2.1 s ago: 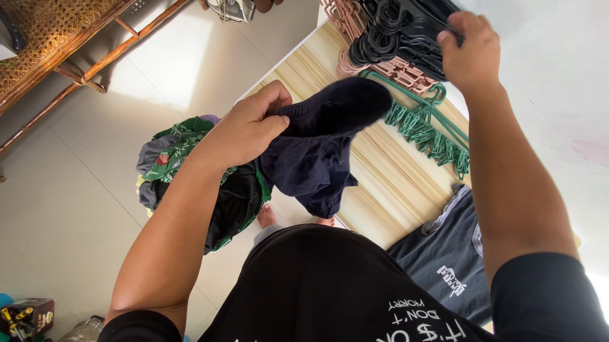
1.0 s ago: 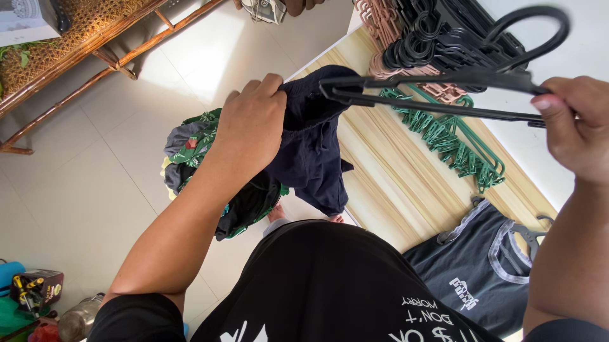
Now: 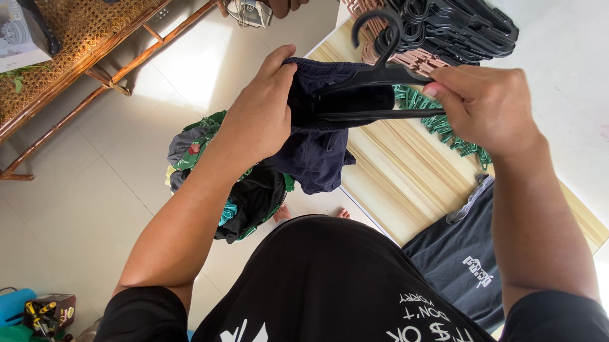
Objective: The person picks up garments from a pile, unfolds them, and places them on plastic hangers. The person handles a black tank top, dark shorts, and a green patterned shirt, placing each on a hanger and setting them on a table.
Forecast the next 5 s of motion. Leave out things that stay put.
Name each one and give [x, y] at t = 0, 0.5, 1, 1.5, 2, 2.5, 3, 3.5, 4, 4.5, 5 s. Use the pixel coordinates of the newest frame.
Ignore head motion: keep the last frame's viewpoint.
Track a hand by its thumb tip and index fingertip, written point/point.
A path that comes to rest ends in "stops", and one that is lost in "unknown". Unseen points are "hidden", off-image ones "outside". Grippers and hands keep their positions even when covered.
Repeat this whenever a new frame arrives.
dark navy shorts: [322, 133] [321, 141] [313, 135] [314, 133] [324, 125] [323, 121] [321, 131] [329, 136] [327, 143] [325, 152] [321, 172]
black plastic hanger: [381, 85] [359, 88] [342, 61] [313, 81] [304, 115] [297, 146] [304, 168] [301, 152] [300, 161] [314, 181] [302, 187]
left hand: [280, 102]/[292, 66] [328, 95]/[315, 92] [310, 83]/[296, 84] [292, 106]/[283, 94] [277, 147]/[280, 130] [272, 179]/[280, 154] [275, 210]/[290, 172] [282, 178]/[283, 162] [273, 185]/[278, 164] [275, 201]/[288, 185] [305, 165]/[309, 149]
right hand: [426, 85]/[437, 86] [411, 88]/[420, 78] [359, 110]/[375, 109] [360, 93]/[349, 86] [378, 61]/[366, 68] [382, 68]/[374, 53] [399, 60]/[377, 69] [403, 52]/[391, 65] [383, 87]/[391, 80] [371, 109]/[378, 104] [360, 122]/[372, 109]

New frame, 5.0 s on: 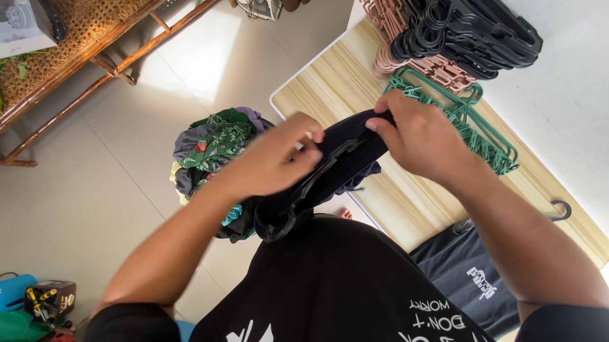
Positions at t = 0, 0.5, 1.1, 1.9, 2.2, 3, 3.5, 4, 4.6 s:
dark navy shorts: [328, 171] [337, 171] [321, 179] [317, 187] [334, 172] [320, 156] [323, 160] [332, 169] [310, 162]
black plastic hanger: [309, 185] [309, 195] hidden hidden [315, 181] [285, 132] [280, 128] [286, 152] [292, 121]
left hand: [313, 164]/[317, 148] [326, 151]/[343, 119] [315, 155]/[337, 125] [334, 156]/[333, 148] [295, 191]/[312, 136] [290, 143]/[303, 121] [285, 137]/[305, 123] [297, 163]/[323, 145] [291, 135]/[286, 104]
right hand: [370, 122]/[382, 110] [357, 109]/[369, 97] [338, 121]/[356, 113] [341, 142]/[358, 136] [395, 105]/[396, 106] [408, 105]/[398, 99] [411, 104]/[407, 98] [417, 104]/[411, 108] [386, 125]/[370, 105]

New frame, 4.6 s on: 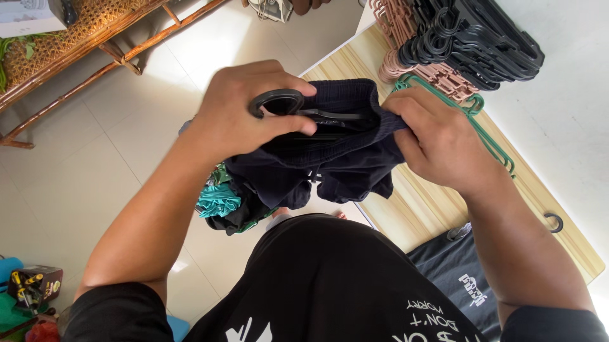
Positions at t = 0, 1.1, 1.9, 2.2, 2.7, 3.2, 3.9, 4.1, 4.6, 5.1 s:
dark navy shorts: [324, 157] [360, 115] [342, 139] [348, 135] [332, 82] [311, 108] [296, 150] [298, 147] [315, 150] [329, 133]
black plastic hanger: [309, 114] [404, 76] [381, 134] [393, 116] [389, 64] [360, 63] [388, 122] [404, 122] [402, 123] [426, 114]
left hand: [308, 128]/[305, 96] [272, 76]/[281, 58] [295, 116]/[307, 105] [299, 127]/[309, 81] [375, 175]/[358, 140] [285, 143]/[281, 137] [257, 116]/[265, 118] [265, 110]/[270, 110] [308, 109]/[302, 90] [273, 153]/[257, 138]
right hand: [403, 126]/[389, 104] [474, 117]/[475, 78] [382, 148]/[381, 142] [402, 128]/[396, 136] [381, 78]/[391, 62] [335, 75]/[353, 52] [329, 152]/[314, 138] [340, 149]/[332, 143] [339, 158]/[335, 150] [391, 112]/[377, 105]

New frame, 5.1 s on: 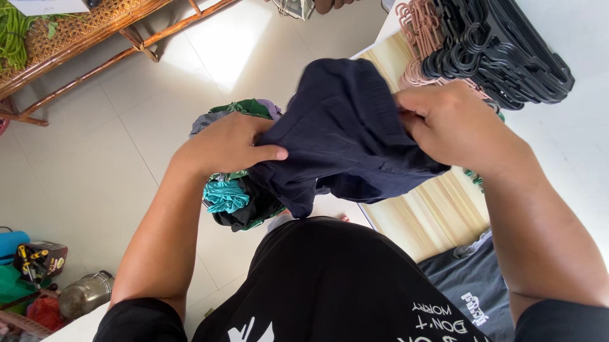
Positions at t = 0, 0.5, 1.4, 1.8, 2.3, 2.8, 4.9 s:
dark navy shorts: [343, 138] [351, 146] [352, 131] [366, 101] [410, 121] [435, 158] outside
black plastic hanger: [443, 125] [476, 115] [359, 59] [405, 72] [474, 87] [464, 113] hidden
left hand: [284, 153]/[269, 137] [326, 114]/[323, 99] [316, 160]/[306, 120] [398, 203]/[421, 168] [361, 177]/[363, 163] [400, 136]/[403, 67] [481, 327]/[498, 289]
right hand: [408, 121]/[394, 113] [395, 136]/[371, 125] [459, 108]/[458, 95] [400, 110]/[391, 84] [468, 120]/[458, 93] [468, 143]/[457, 121] unknown

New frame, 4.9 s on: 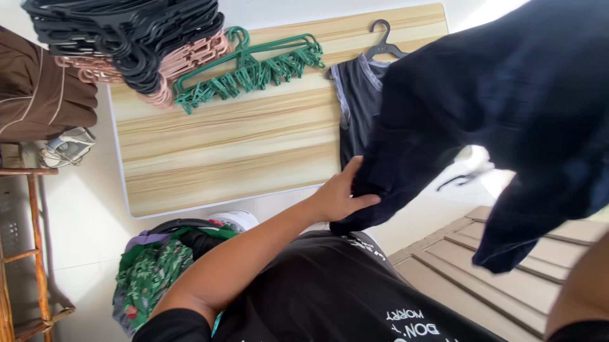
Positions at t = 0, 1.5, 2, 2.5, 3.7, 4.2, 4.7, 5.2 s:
dark navy shorts: [495, 114] outside stops
green patterned garment: [157, 276] [157, 276] [157, 276] [181, 236] [198, 184] [195, 164] [198, 202] [169, 208]
left hand: [373, 200]/[361, 157] [228, 228]/[219, 214] [123, 275]/[93, 279] [184, 251]/[177, 244] [182, 251]/[164, 241] [154, 241]/[131, 229] [23, 329]/outside [3, 321]/outside

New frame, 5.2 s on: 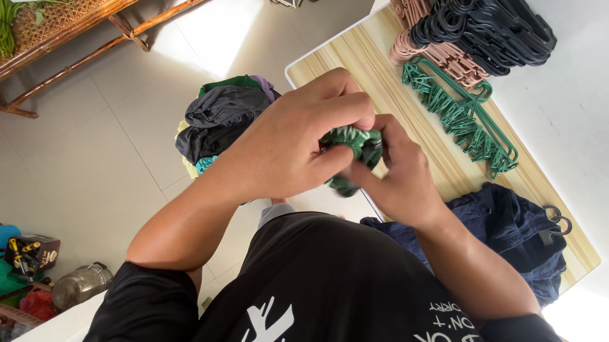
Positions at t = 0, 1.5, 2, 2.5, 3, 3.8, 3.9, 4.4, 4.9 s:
green patterned garment: [350, 152] [358, 134] [364, 141] [340, 146] [378, 146] [338, 128] [338, 127] [330, 112] [364, 122]
black plastic hanger: hidden hidden hidden hidden hidden outside outside [459, 91] [425, 91]
left hand: [345, 153]/[356, 135] [287, 94]/[296, 79] [316, 94]/[310, 92] [309, 98]/[325, 66] [370, 126]/[385, 94] [357, 108]/[369, 74] [354, 106]/[366, 72] [336, 82]/[341, 37] [414, 90]/[407, 75]
right hand: [353, 172]/[358, 134] [438, 114]/[434, 104] [448, 137]/[437, 130] [435, 182]/[428, 177] [470, 133]/[465, 124] [552, 10]/[547, 2] outside [531, 114]/[528, 107] [464, 110]/[463, 104]

